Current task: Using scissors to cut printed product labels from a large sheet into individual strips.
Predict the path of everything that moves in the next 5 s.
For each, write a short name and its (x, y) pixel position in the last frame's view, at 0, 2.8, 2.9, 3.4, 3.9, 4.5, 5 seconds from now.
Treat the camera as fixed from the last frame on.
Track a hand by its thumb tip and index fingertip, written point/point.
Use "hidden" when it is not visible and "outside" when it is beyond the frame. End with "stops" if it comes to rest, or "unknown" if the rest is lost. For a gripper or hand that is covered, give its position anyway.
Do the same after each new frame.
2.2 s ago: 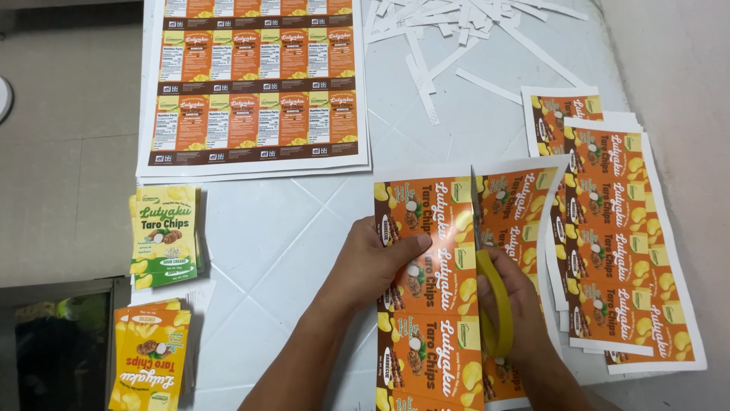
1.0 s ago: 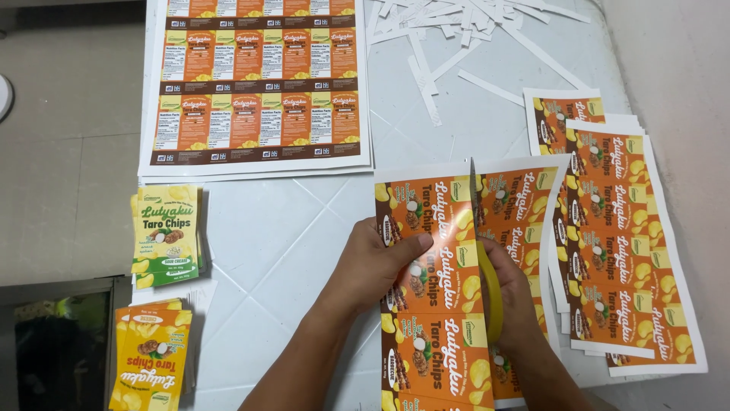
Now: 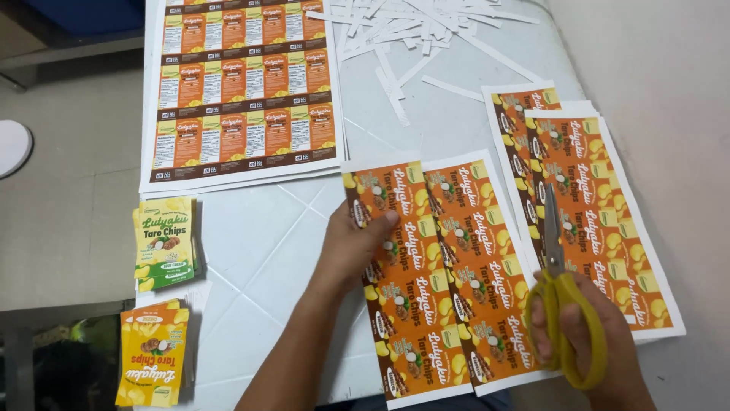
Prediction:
yellow-handled scissors: (558, 280) hidden hidden (553, 252) (531, 261) (486, 281) (457, 313)
orange Taro Chips label strip: (406, 280) (598, 225) stops
large sheet of orange nutrition labels: (243, 75) (233, 58) (229, 44) outside (410, 125) (435, 131) (413, 112)
left hand: (396, 214)/(387, 212) (145, 125)/(122, 116) (128, 100)/(106, 89) outside (227, 95)/(200, 84) (327, 197)/(325, 184) (295, 165)/(301, 153)

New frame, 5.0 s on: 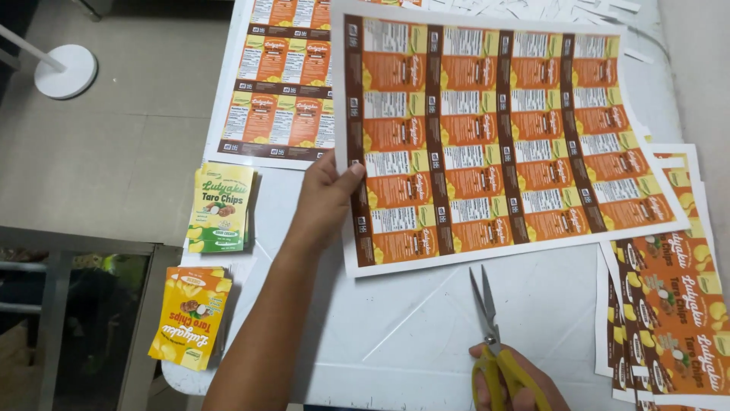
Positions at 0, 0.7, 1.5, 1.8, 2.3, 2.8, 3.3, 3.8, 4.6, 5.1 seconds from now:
yellow-handled scissors: (495, 352) (455, 307) (454, 305) (458, 309) (463, 314) stops
large sheet of orange nutrition labels: (502, 137) (501, 132) (490, 145) (500, 158) (505, 143) (526, 118) stops
left hand: (362, 165)/(369, 152) (354, 165)/(357, 149) (360, 174)/(360, 154) (367, 169)/(365, 145) (371, 162)/(367, 132) (356, 152)/(347, 119) stops
right hand: (525, 393)/(470, 352) (472, 341)/(432, 307) (463, 329)/(430, 312) (468, 326)/(434, 319) (474, 340)/(441, 318) (479, 353)/(443, 313) (473, 353)/(441, 312) stops

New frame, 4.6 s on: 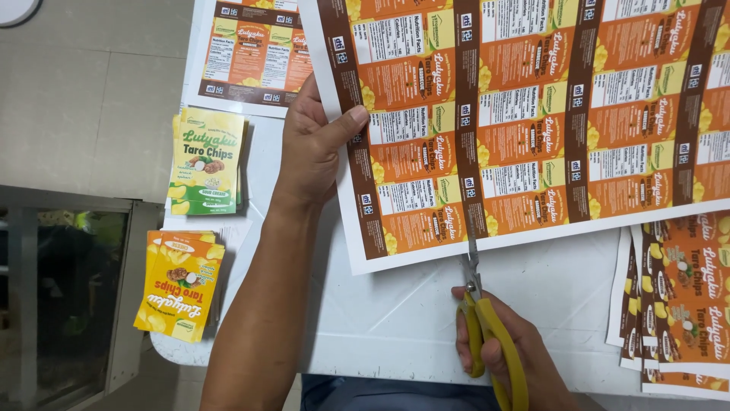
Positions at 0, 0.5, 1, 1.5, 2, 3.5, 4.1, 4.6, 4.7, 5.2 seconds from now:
large sheet of orange nutrition labels: (567, 74) (570, 73) (571, 73) (572, 74) (574, 69) (530, 125) (595, 96) stops
left hand: (366, 109)/(354, 66) (366, 110)/(355, 67) (365, 109)/(353, 67) (366, 111)/(355, 69) (366, 114)/(356, 72) (386, 125)/(373, 88) (382, 117)/(360, 70) stops
right hand: (489, 342)/(449, 291) (482, 335)/(450, 293) (472, 332)/(452, 292) (469, 333)/(452, 293) (474, 323)/(454, 292) (473, 329)/(456, 302) (487, 336)/(455, 298) (482, 332)/(456, 296) stops

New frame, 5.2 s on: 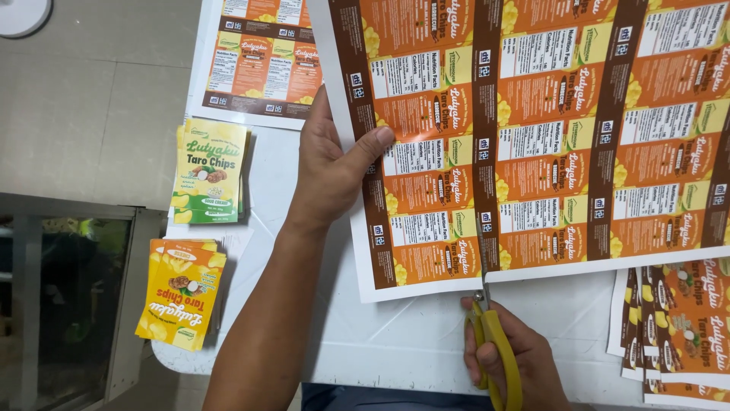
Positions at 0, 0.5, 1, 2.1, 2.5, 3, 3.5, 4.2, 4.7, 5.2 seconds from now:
yellow-handled scissors: (485, 309) (491, 308) (491, 306) (494, 299) (492, 295) (489, 298) (485, 294) (499, 288) (502, 281) (504, 290)
large sheet of orange nutrition labels: (595, 108) (606, 136) (611, 136) (610, 132) (598, 130) (602, 132) (598, 133) (577, 160) (574, 174) (578, 184)
left hand: (390, 127)/(365, 78) (403, 140)/(383, 88) (405, 140)/(385, 89) (409, 143)/(390, 92) (409, 142)/(390, 90) (407, 143)/(388, 93) (404, 142)/(387, 95) (417, 157)/(405, 121) (436, 224)/(419, 184) (437, 246)/(419, 208)
right hand: (481, 343)/(459, 303) (491, 338)/(470, 347) (486, 336)/(470, 343) (485, 326)/(471, 332) (480, 327)/(501, 319) (471, 332)/(505, 317) (473, 332)/(511, 273) (505, 317)/(466, 306) (507, 306)/(473, 314) (495, 310)/(466, 280)

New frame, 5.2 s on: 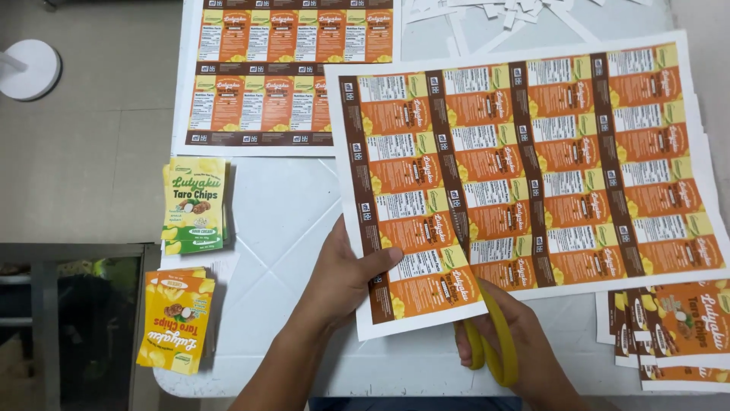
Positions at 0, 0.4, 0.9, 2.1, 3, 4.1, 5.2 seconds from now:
yellow-handled scissors: (480, 285) (473, 282) (475, 282) (481, 288) (474, 263) (480, 300) (476, 289)
large sheet of orange nutrition labels: (529, 176) (516, 169) (533, 167) (532, 171) (530, 169) (563, 192) (550, 200)
left hand: (403, 249)/(389, 215) (382, 187)/(374, 161) (383, 183)/(375, 150) (388, 187)/(382, 154) (384, 187)/(380, 157) (375, 188)/(381, 156) (379, 193)/(387, 161)
right hand: (471, 306)/(445, 280) (464, 310)/(448, 274) (493, 305)/(459, 277) (457, 350)/(462, 280) (462, 294)/(453, 253) (483, 336)/(476, 288) (460, 333)/(456, 279)

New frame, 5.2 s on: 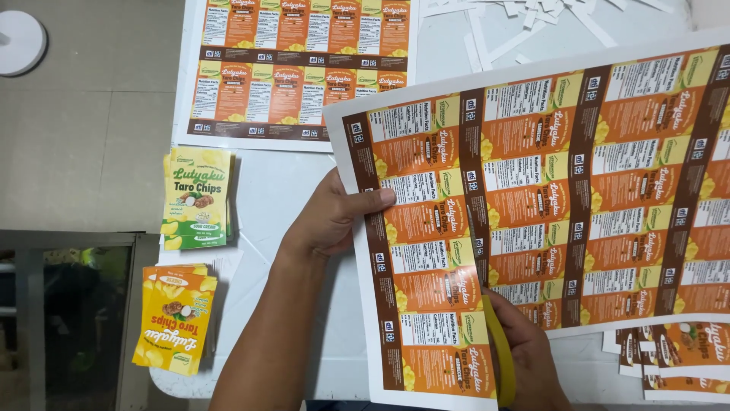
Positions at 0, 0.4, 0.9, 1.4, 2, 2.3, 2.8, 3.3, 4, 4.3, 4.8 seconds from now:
yellow-handled scissors: (486, 299) (485, 292) (484, 290) (484, 288) (480, 296) (485, 290) (477, 288) (476, 285) (475, 284) (475, 284) (478, 277)
large sheet of orange nutrition labels: (574, 215) (577, 238) (576, 235) (570, 237) (571, 248) (563, 234) (553, 253) (548, 247) stops
left hand: (394, 198)/(402, 165) (401, 209)/(411, 181) (403, 211)/(412, 181) (403, 211)/(413, 186) (402, 216)/(416, 191) (403, 218)/(412, 194) (401, 198)/(405, 178) (401, 199)/(405, 180) stops
right hand: (469, 344)/(465, 287) (486, 320)/(463, 288) (482, 321)/(460, 290) (485, 318)/(462, 288) (472, 341)/(465, 294) (476, 316)/(462, 293) (477, 311)/(462, 299) (473, 306)/(458, 290) (469, 308)/(453, 297) (468, 310)/(454, 292) (474, 299)/(463, 279)

